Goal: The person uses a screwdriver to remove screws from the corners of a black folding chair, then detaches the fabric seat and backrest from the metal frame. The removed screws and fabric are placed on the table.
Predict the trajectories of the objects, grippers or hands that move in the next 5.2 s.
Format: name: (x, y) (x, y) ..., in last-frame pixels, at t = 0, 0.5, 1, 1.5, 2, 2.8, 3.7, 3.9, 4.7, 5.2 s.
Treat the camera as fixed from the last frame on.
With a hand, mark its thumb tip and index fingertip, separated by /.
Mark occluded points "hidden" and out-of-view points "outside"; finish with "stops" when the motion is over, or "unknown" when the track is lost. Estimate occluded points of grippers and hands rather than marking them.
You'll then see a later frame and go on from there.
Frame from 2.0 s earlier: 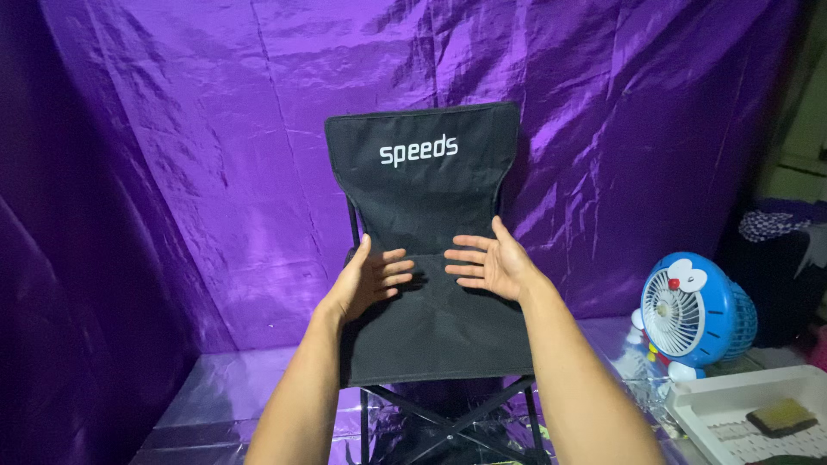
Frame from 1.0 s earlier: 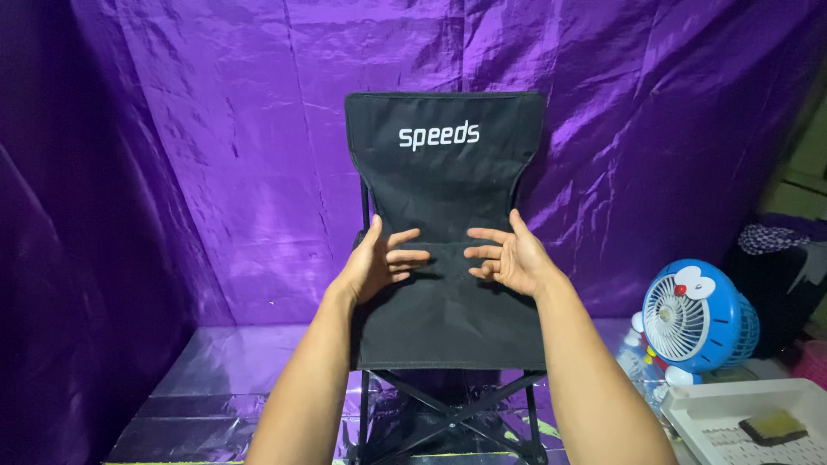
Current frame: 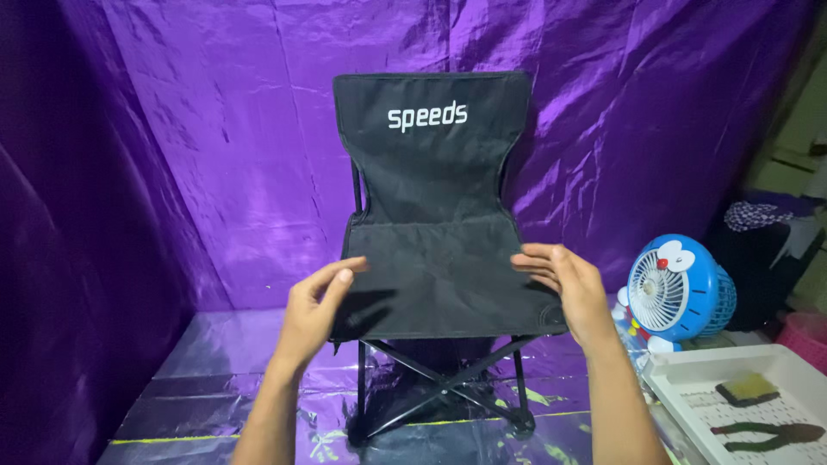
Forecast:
black folding chair: (437, 248) (428, 254) (428, 257) (437, 253) (431, 252) (437, 248) (416, 261) (410, 253) (417, 259) (406, 261)
left hand: (346, 276)/(356, 263) (341, 280)/(350, 284) (334, 281)/(349, 272) (315, 341)/(333, 329) (348, 333)/(333, 307) (389, 339)/(352, 302) (412, 353)/(383, 321) (371, 373)/(362, 339) (353, 291)/(342, 243) (348, 292)/(304, 274)
right hand: (560, 249)/(529, 249) (550, 306)/(538, 302) (585, 320)/(541, 303) (577, 328)/(555, 307) (527, 324)/(529, 301) (498, 337)/(509, 304) (515, 307)/(519, 276) (515, 314)/(510, 305) (520, 318)/(505, 320) (526, 291)/(508, 295)

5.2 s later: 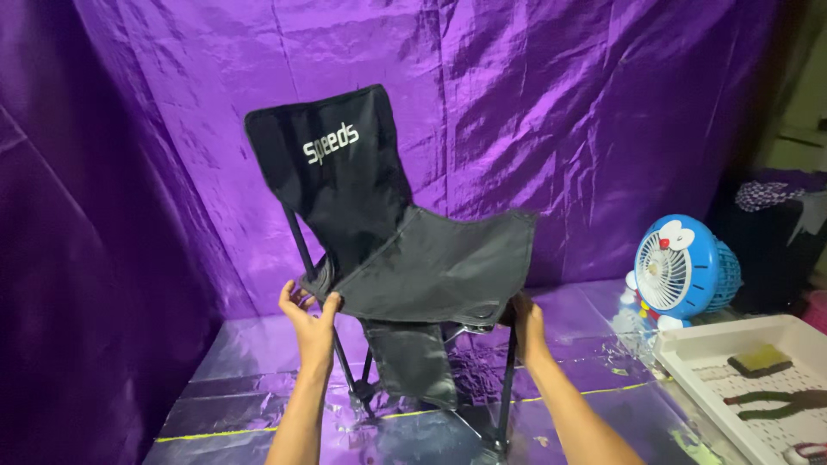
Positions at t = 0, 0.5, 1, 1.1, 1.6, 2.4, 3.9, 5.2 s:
black folding chair: (394, 265) (372, 268) (368, 272) (369, 272) (364, 272) stops
left hand: (336, 296)/(296, 281) (311, 299)/(297, 289) (310, 306)/(291, 295) (299, 306)/(293, 295) (279, 318)/(297, 314) (284, 329)/(296, 325) (302, 278)/(316, 275) (339, 381)/(335, 361)
right hand: (514, 289)/(498, 294) (478, 287)/(468, 284) (462, 302)/(462, 294) (471, 306)/(465, 297) (482, 320)/(472, 336) (472, 331)/(471, 336) (455, 262)/(461, 255) (556, 292)/(550, 289)

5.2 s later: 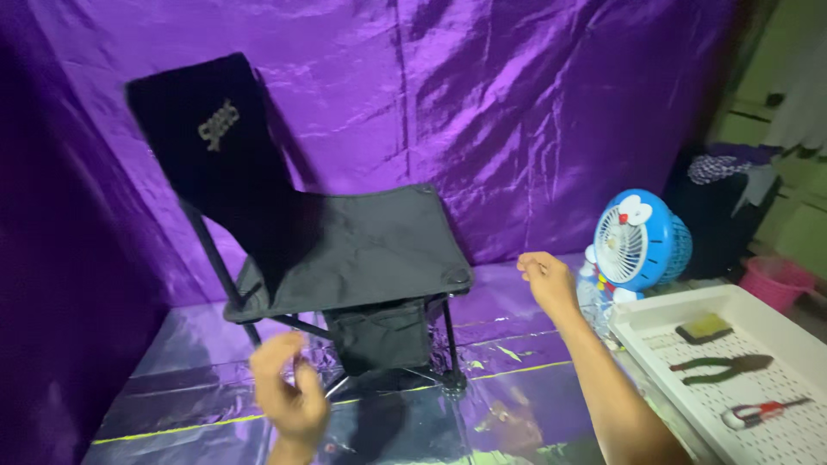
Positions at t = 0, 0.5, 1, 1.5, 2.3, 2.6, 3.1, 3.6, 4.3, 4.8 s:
black folding chair: (323, 248) (323, 248) (323, 248) (323, 248) (322, 238) (314, 240) (284, 244) (260, 251) stops
screwdriver with American flag handle: (760, 412) (760, 412) (760, 412) (685, 359) (544, 257) (542, 259) (514, 254) (477, 233) (476, 247) (468, 244)
left hand: (301, 361)/(295, 342) (475, 342)/(485, 327) (560, 355)/(567, 344) (516, 340)/(523, 329) (470, 289)/(465, 253) (454, 290)/(454, 261) (413, 284)/(411, 255) (383, 282)/(375, 250) stops
right hand: (527, 258)/(521, 256) (600, 304)/(593, 303) (713, 366)/(723, 364) (760, 346)/(813, 373) (571, 240)/(573, 232) (571, 242)/(570, 233) (550, 236)/(549, 224) (515, 213)/(514, 200) (507, 223)/(511, 228) (504, 218)/(498, 231)

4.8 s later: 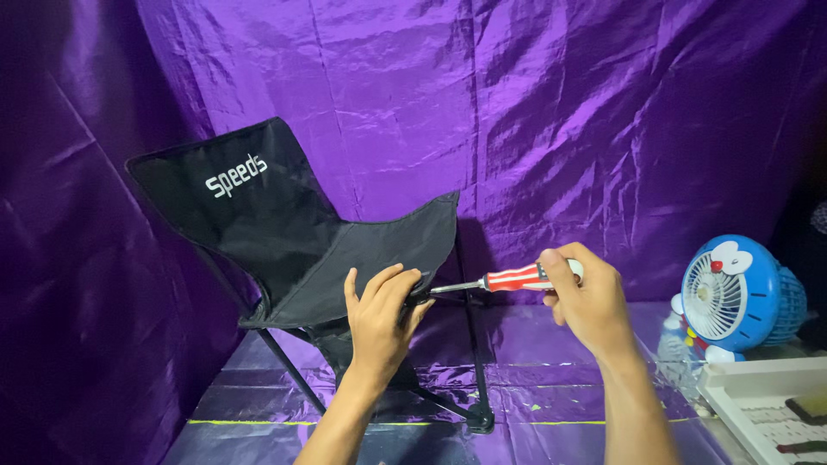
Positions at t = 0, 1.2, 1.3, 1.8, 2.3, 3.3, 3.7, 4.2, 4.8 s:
screwdriver with American flag handle: (510, 280) (517, 278) (514, 275) (510, 267) (513, 272) (515, 274) (514, 275) (515, 276) (539, 335)
right hand: (547, 257)/(542, 270) (556, 253)/(544, 261) (556, 249)/(549, 261) (549, 244)/(541, 243) (547, 260)/(540, 249) (551, 267)/(541, 247) (547, 264)/(537, 254) (569, 243)/(558, 259) (524, 274)/(514, 273)

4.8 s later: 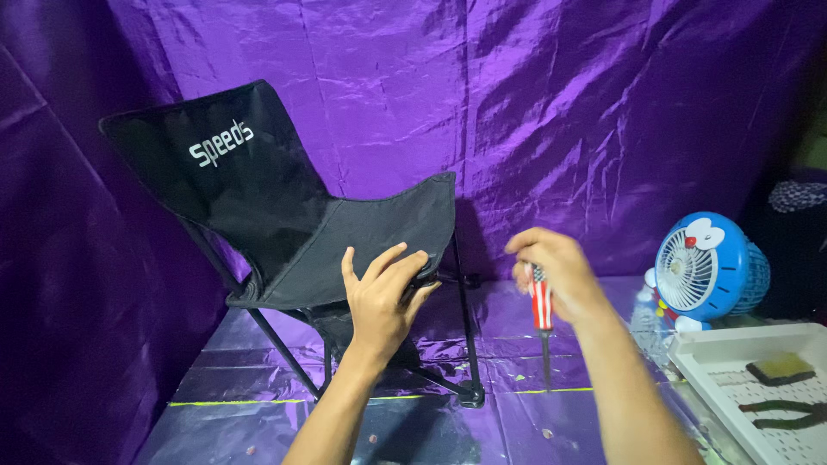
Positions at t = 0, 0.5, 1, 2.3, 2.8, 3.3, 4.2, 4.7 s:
black folding chair: (319, 249) (323, 248) (339, 246) (362, 256) (359, 255) (368, 246) (368, 246) (360, 240)
screwdriver with American flag handle: (541, 310) (477, 291) (507, 351) (511, 315) (491, 307) (487, 328) (418, 381) (417, 386)
left hand: (435, 287)/(423, 261) (440, 295)/(431, 270) (452, 302)/(444, 278) (462, 350)/(456, 321) (494, 322)/(477, 316) (474, 336)/(459, 352) (232, 292)/(259, 310) (203, 297)/(230, 321)
right hand: (524, 250)/(514, 250) (446, 282)/(452, 280) (458, 295)/(462, 297) (505, 266)/(502, 268) (493, 262)/(485, 265) (510, 275)/(501, 272) (448, 326)/(446, 328) (435, 338)/(436, 341)

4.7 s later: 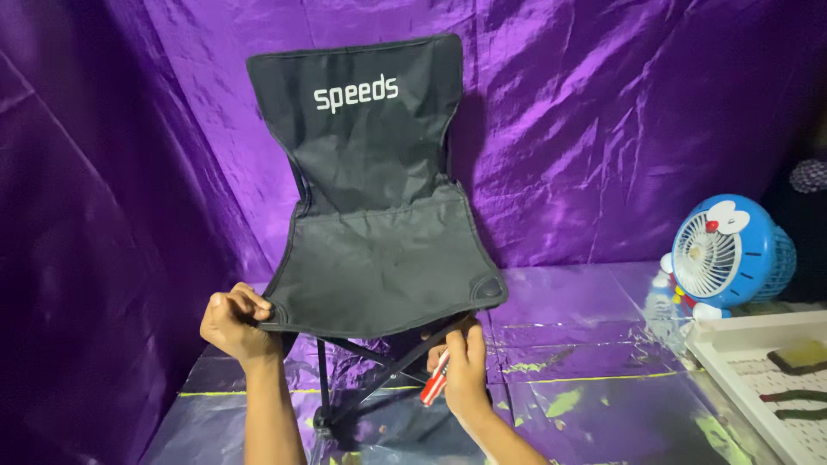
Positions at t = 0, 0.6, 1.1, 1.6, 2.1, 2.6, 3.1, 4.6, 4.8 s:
black folding chair: (377, 235) (391, 243) (391, 243) (391, 243) (391, 243) (391, 243) (382, 253) (379, 249) (374, 251)
screwdriver with American flag handle: (434, 384) (562, 389) (567, 359) (573, 319) (579, 330) (566, 332) (555, 347) (542, 291) (527, 284)
left hand: (217, 296)/(245, 321) (411, 335)/(406, 330) (472, 344)/(470, 333) (471, 342)/(468, 330) (470, 335)/(463, 327) (480, 339)/(465, 324) (489, 326)/(472, 291) (456, 281)/(441, 253) (451, 280)/(436, 257)
right hand: (451, 335)/(452, 338) (532, 328)/(530, 327) (549, 363)/(550, 359) (598, 288)/(594, 279) (652, 314)/(654, 303) (628, 320)/(632, 309) (604, 349)/(608, 339) (596, 262)/(592, 255) (571, 254)/(569, 245)

